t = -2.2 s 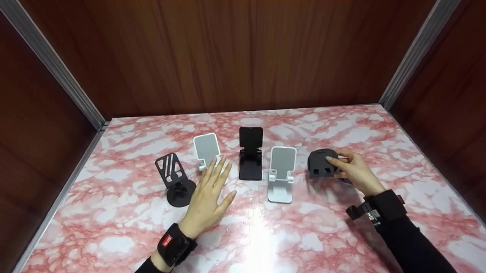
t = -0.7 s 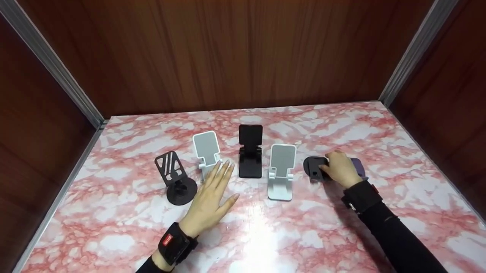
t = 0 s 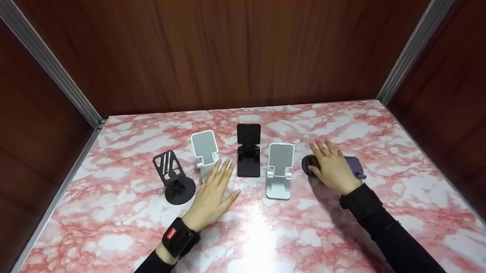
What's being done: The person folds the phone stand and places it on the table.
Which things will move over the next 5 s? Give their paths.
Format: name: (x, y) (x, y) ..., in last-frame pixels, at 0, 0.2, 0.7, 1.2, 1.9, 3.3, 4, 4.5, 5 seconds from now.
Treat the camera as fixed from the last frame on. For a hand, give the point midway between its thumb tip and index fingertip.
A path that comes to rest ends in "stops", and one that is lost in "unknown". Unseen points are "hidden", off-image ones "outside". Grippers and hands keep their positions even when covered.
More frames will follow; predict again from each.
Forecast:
left hand: (240, 174) (244, 171) (257, 166) (263, 165) (264, 165) (267, 172) (269, 179) stops
right hand: (313, 152) (309, 155) (302, 157) (298, 151) (291, 153) (289, 146) (281, 149) (282, 150) (284, 154)

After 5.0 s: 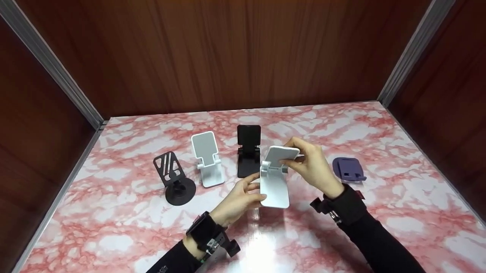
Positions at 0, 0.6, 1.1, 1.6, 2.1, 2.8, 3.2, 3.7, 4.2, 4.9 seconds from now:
white folding phone stand: (276, 174) (269, 176) (265, 173) (267, 170) (266, 172) (267, 173) (268, 174) (273, 172) (276, 170) (290, 161)
left hand: (268, 181) (260, 167) (258, 167) (259, 168) (258, 171) (260, 173) (262, 174) (262, 177) (255, 176) (249, 176)
right hand: (284, 155) (275, 167) (277, 164) (283, 165) (281, 172) (282, 172) (284, 173) (289, 171) (292, 170) (307, 160)

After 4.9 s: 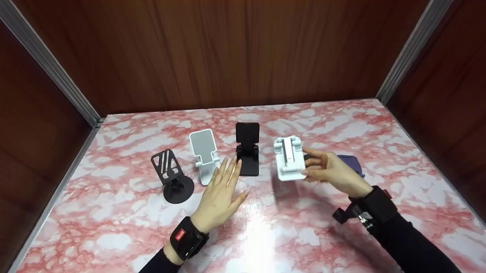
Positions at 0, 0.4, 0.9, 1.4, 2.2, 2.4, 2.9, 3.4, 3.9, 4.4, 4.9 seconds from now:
white folding phone stand: (289, 159) (308, 145) (327, 135) (340, 134) (341, 136) stops
left hand: (248, 174) (243, 175) (240, 177) (239, 178) unknown
right hand: (306, 157) (323, 145) (342, 136) (353, 133) (353, 135) (354, 137) (355, 140) (351, 143) (354, 148) (349, 130) (330, 129)

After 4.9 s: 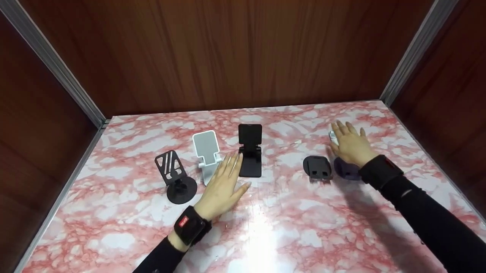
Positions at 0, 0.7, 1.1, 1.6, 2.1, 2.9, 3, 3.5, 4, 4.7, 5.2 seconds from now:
black rectangular folding phone stand: (251, 150) (251, 150) (251, 150) (251, 151) (252, 152) (258, 157) (260, 157) (264, 158) (267, 162) stops
left hand: (249, 166) (249, 136) (248, 132) (248, 134) (248, 136) (253, 138) (254, 138) (258, 138) (261, 141) (264, 132) (266, 137)
right hand: (333, 130) (314, 145) (307, 151) (301, 157) (300, 159) (304, 150) (303, 151) (288, 163) (282, 172) stops

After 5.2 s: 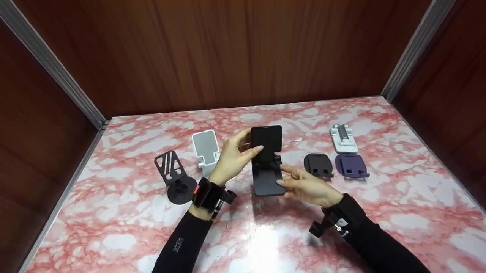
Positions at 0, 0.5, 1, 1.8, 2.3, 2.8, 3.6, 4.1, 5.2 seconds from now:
black rectangular folding phone stand: (267, 161) (266, 161) (267, 163) (275, 168) (272, 169) stops
left hand: (265, 136) (265, 138) (266, 137) (273, 152) (271, 154) (271, 159) (261, 157) (262, 162) (262, 166)
right hand: (280, 172) (279, 173) (278, 172) (283, 171) (284, 161) (284, 165) (286, 160) (286, 163) (285, 166)

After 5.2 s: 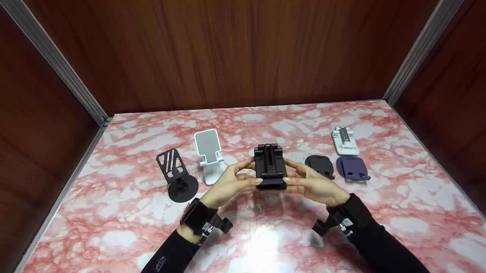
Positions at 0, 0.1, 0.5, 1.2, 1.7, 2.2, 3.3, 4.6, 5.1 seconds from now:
black rectangular folding phone stand: (270, 167) (271, 167) (269, 167) (269, 166) (270, 165) (279, 156) (306, 134) (314, 137) (315, 140)
left hand: (263, 166) (263, 167) (262, 167) (261, 167) (262, 165) (258, 164) (242, 163) stops
right hand: (287, 167) (287, 168) (285, 168) (284, 169) (286, 166) (295, 157) (319, 134) (326, 136) (326, 135)

